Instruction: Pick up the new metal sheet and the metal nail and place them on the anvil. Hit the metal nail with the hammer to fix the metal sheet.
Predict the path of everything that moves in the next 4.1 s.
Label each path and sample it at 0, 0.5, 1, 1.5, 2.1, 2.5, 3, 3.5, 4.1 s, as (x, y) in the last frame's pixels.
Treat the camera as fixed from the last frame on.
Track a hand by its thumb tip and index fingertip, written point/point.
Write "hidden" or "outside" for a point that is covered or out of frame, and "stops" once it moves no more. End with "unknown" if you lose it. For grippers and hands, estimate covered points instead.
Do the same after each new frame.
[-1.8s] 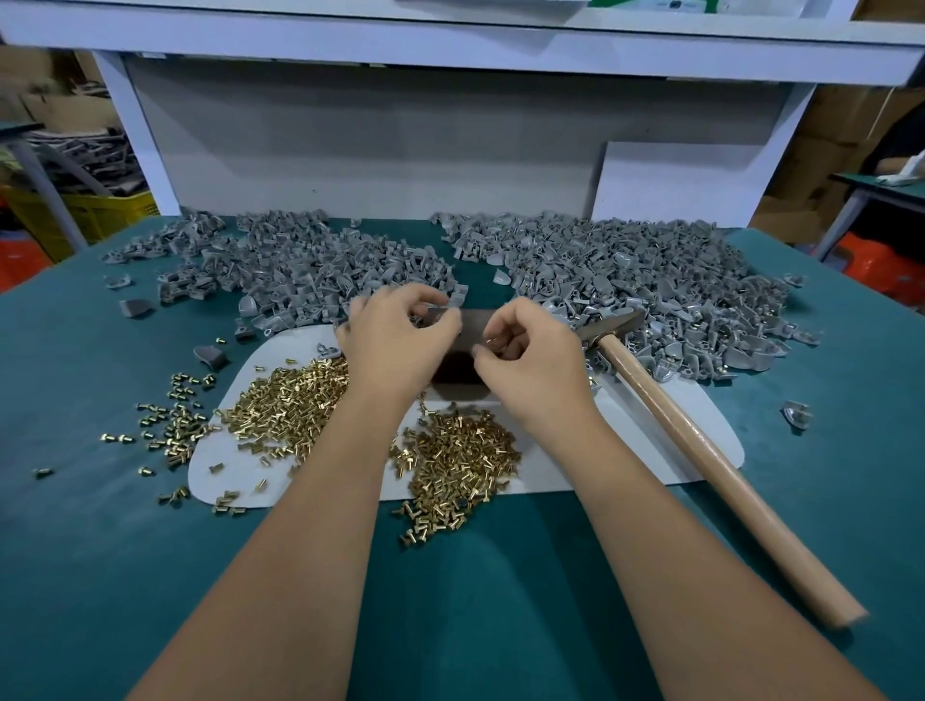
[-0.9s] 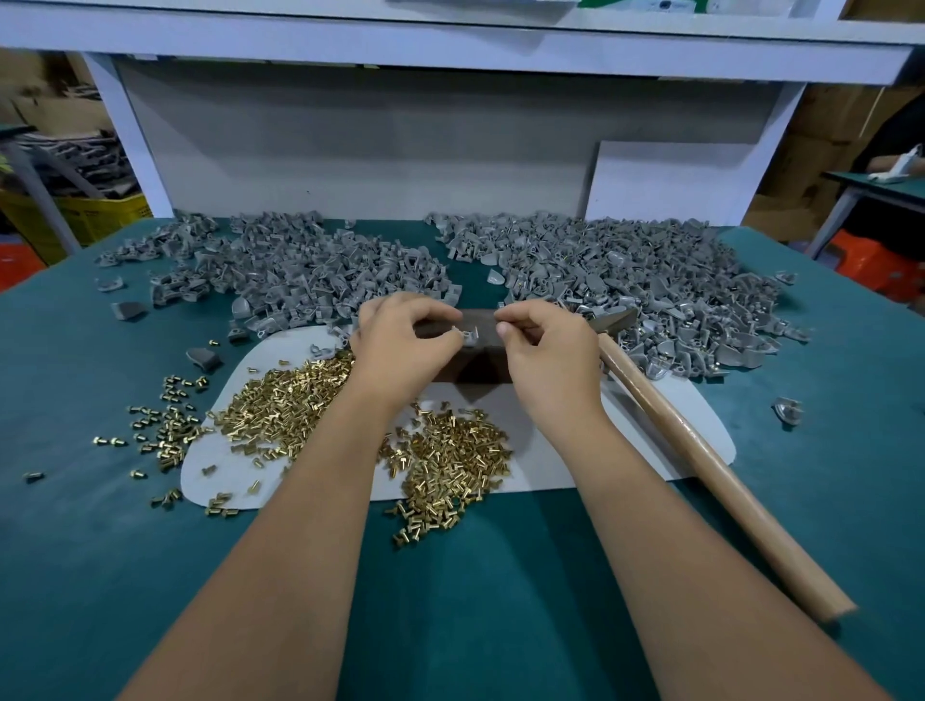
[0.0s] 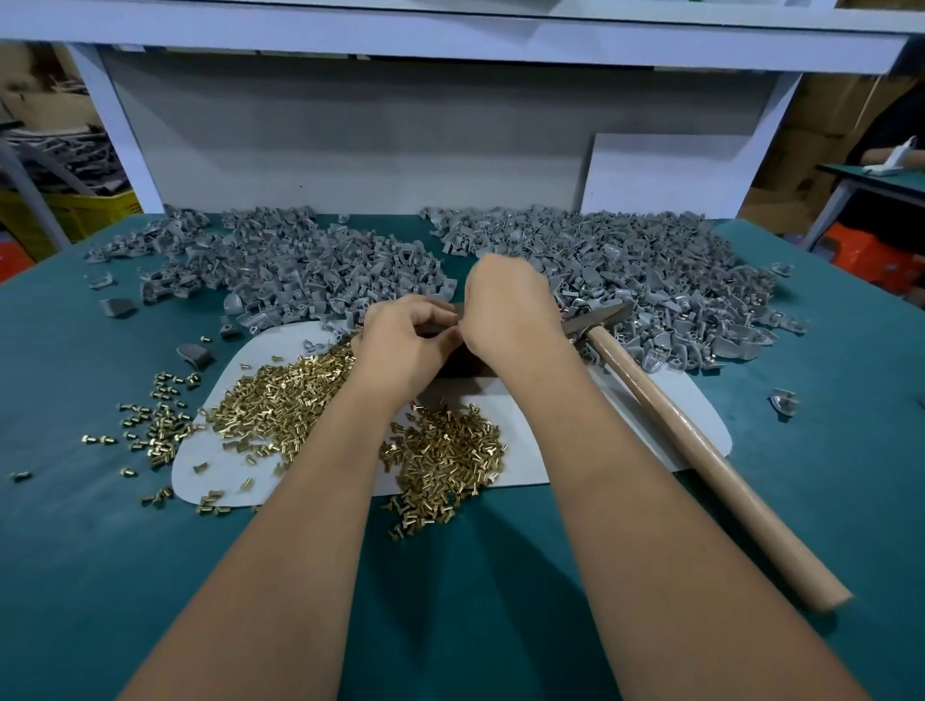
wooden-handled hammer: (672, 421) (672, 421) (672, 421) (672, 421) (715, 465) (680, 408) (593, 357) (590, 365) (597, 356)
right hand: (477, 312)/(480, 315) (480, 309)/(469, 314) (472, 315)/(469, 319) (477, 315)/(469, 324) (595, 320)/(600, 327) (643, 379)/(646, 371) (546, 336)/(533, 268) (549, 344)/(532, 275) (563, 336)/(555, 263)

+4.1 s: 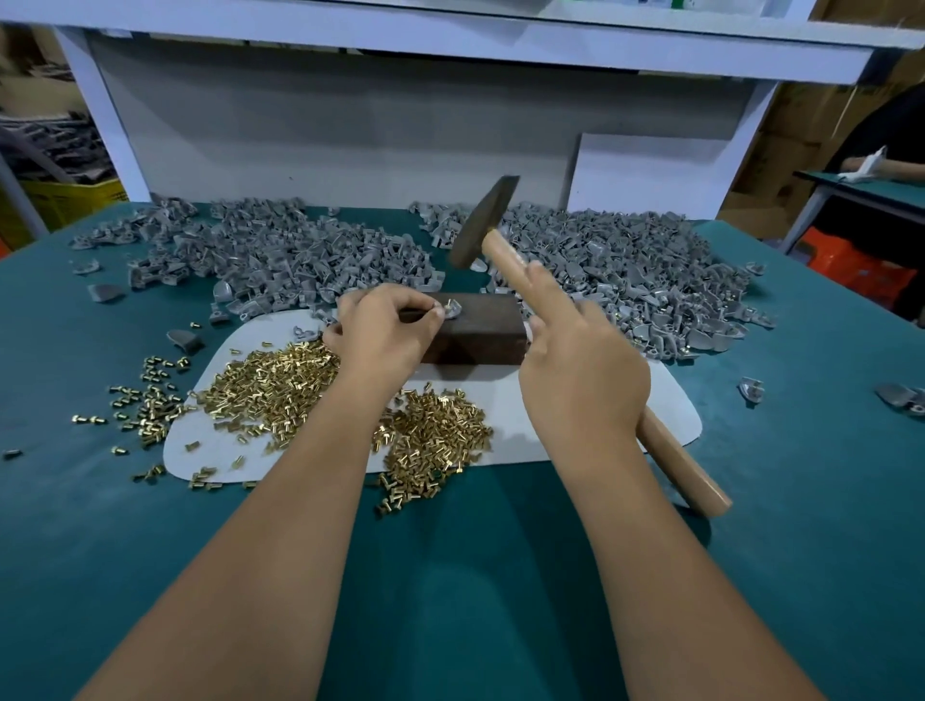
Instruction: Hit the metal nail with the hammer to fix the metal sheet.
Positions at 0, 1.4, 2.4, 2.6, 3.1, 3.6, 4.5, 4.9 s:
wooden-handled hammer: (575, 340) (574, 368) (574, 368) (574, 368) (566, 351) (599, 310) (581, 349) (572, 344)
left hand: (443, 304)/(441, 308) (455, 318)/(459, 315) (458, 314)/(457, 306) (458, 314)/(458, 313) (454, 310)/(451, 318) (449, 307)/(448, 309) stops
right hand: (545, 323)/(538, 253) (465, 297)/(461, 296) (466, 306)/(463, 307) (477, 291)/(466, 290) (530, 314)/(548, 335) (557, 282)/(539, 216) (544, 325)/(517, 251) (541, 349)/(514, 265)

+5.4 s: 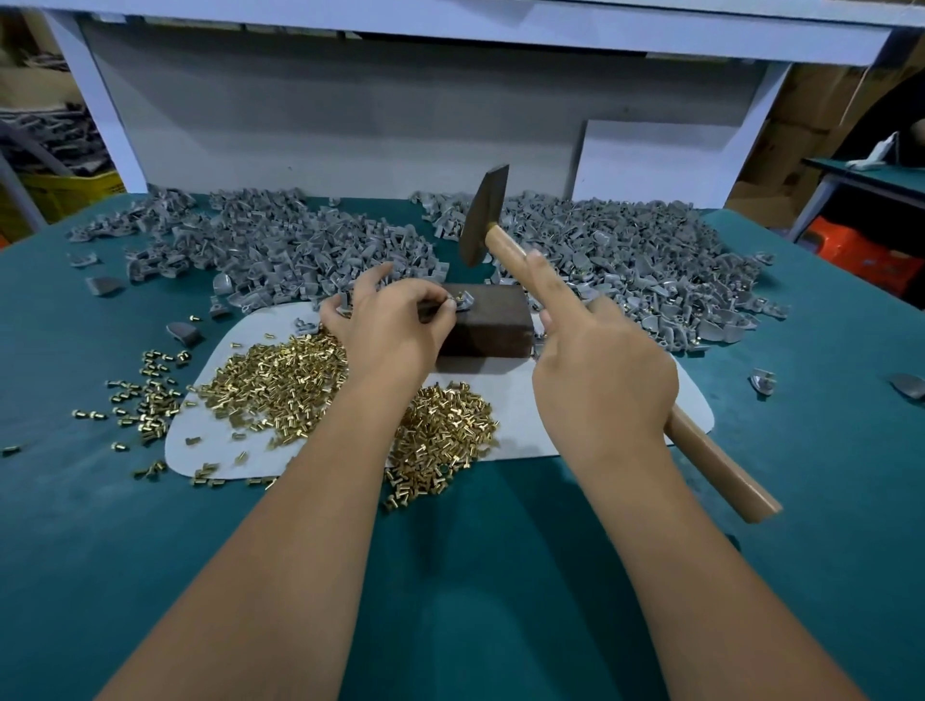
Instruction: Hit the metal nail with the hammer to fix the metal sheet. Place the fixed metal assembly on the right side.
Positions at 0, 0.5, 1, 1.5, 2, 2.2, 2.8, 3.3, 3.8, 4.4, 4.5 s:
wooden-handled hammer: (593, 335) (589, 337) (584, 353) (591, 348) (590, 336) (591, 353) (645, 378) (649, 408) stops
right hand: (562, 333)/(538, 247) (560, 325)/(537, 244) (547, 338)/(524, 263) (557, 337)/(536, 256) (552, 337)/(535, 251) (553, 334)/(536, 255) (616, 344)/(610, 299) (505, 295)/(502, 281) (470, 289)/(467, 301) (477, 292)/(469, 303) (476, 293)/(470, 305)

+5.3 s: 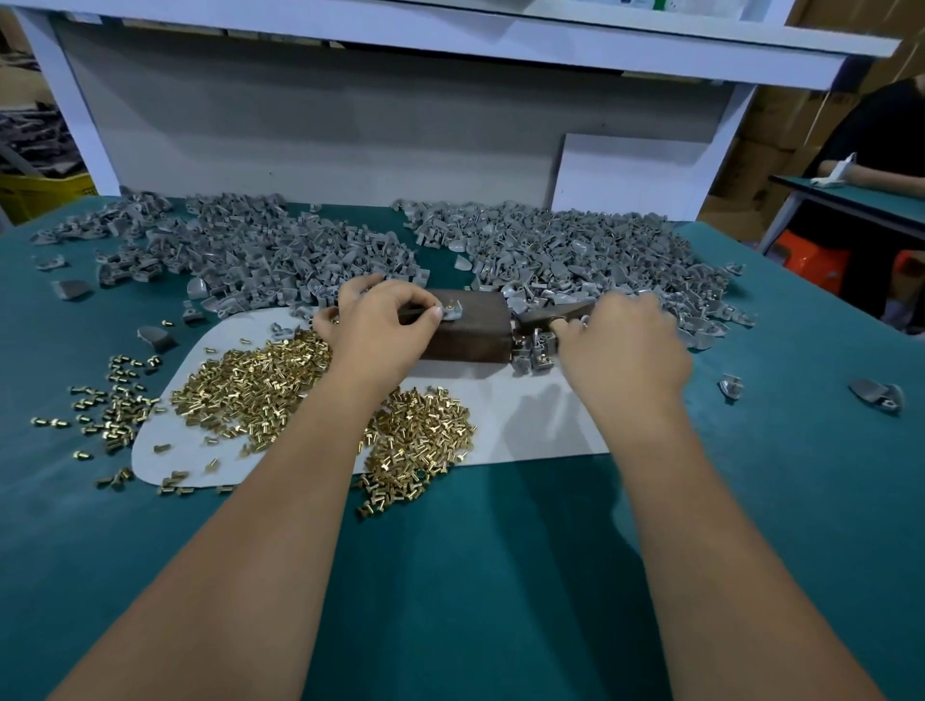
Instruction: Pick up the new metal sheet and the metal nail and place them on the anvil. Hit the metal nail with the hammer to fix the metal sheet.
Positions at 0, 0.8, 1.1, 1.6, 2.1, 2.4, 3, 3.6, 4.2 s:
wooden-handled hammer: (607, 376) (592, 348) (593, 356) (583, 360) (584, 360) (586, 359) (623, 393) (627, 409) (627, 409)
small gray metal sheet: (451, 311) (456, 312) (455, 312) (454, 312) (454, 311) (454, 310) (452, 312) (485, 319) hidden
left hand: (440, 306)/(440, 314) (443, 305)/(444, 308) (443, 304)/(444, 313) (445, 306)/(444, 309) (445, 308)/(446, 311) (443, 305)/(445, 307) (440, 308)/(446, 315) (473, 312)/(476, 313) (466, 305)/(481, 302)
right hand: (574, 310)/(594, 328) (551, 315)/(538, 264) (548, 326)/(534, 271) (547, 337)/(530, 274) (544, 340)/(526, 274) (553, 334)/(542, 272) (596, 356)/(596, 356) (526, 325)/(535, 302) (541, 264)/(591, 211)

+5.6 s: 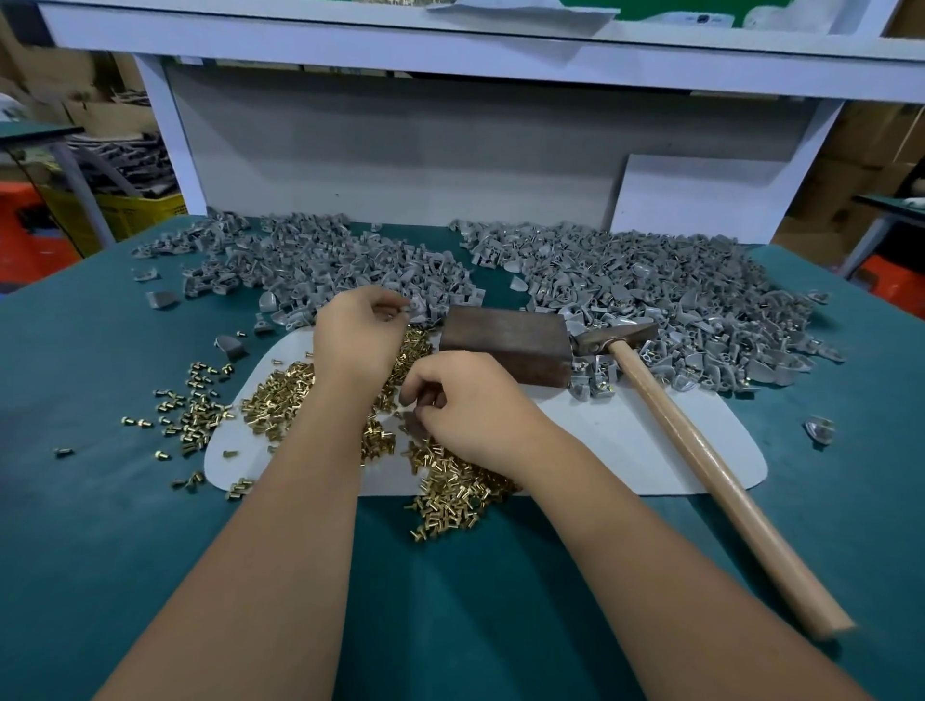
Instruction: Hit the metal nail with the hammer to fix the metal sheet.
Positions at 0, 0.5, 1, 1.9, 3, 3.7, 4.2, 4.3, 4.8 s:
small gray metal sheet: (403, 311) (477, 309) (500, 328) (507, 327) (511, 337) stops
small brass nail: hidden hidden (530, 310) (511, 317) (515, 326) hidden hidden hidden (518, 323)
left hand: (400, 312)/(407, 302) (462, 315)/(477, 301) (491, 311)/(501, 294) (501, 320)/(507, 314) (498, 327)/(505, 326) stops
right hand: (429, 406)/(397, 407) (503, 327)/(488, 311) (531, 318)/(540, 289) (507, 330)/(508, 310) (519, 322)/(513, 318) (520, 319)/(513, 321) (513, 328)/(510, 330) (515, 323)/(510, 328) (526, 318)/(513, 318)

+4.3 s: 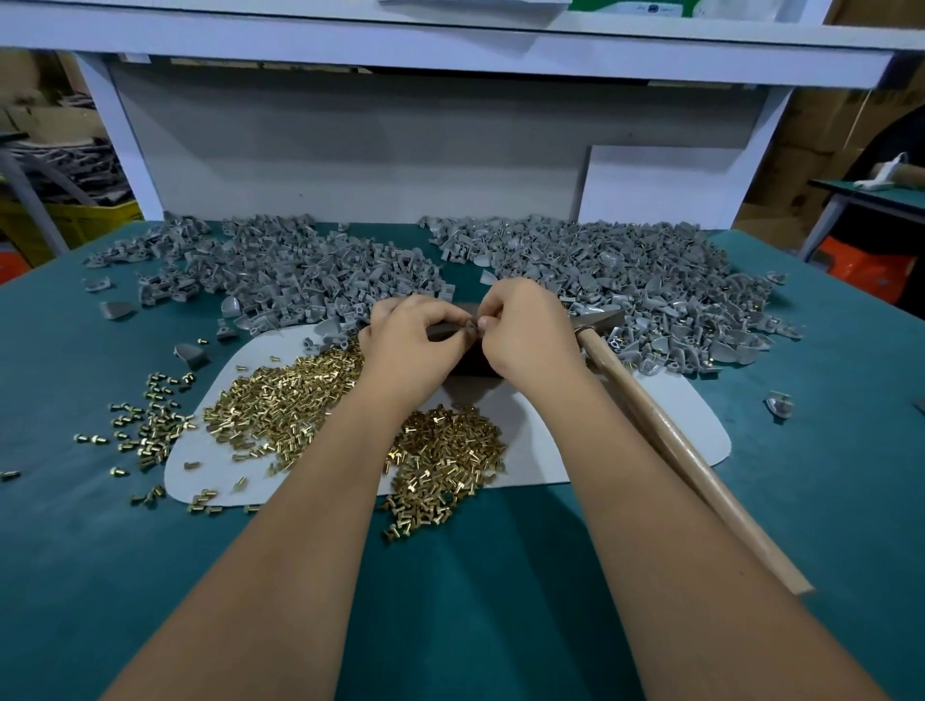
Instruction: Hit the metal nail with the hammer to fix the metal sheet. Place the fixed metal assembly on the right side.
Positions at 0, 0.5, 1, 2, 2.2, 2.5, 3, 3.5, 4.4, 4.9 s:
wooden-handled hammer: (662, 428) (662, 428) (662, 428) (662, 428) (662, 428) (662, 428) (662, 428) (661, 421) (621, 335) (592, 353)
right hand: (483, 315)/(478, 321) (494, 310)/(480, 311) (480, 315)/(474, 324) (483, 313)/(476, 324) (483, 312)/(473, 322) (503, 294)/(481, 298) (497, 304)/(478, 306) (636, 392)/(636, 379) (590, 345)/(569, 262) (573, 365)/(552, 278)

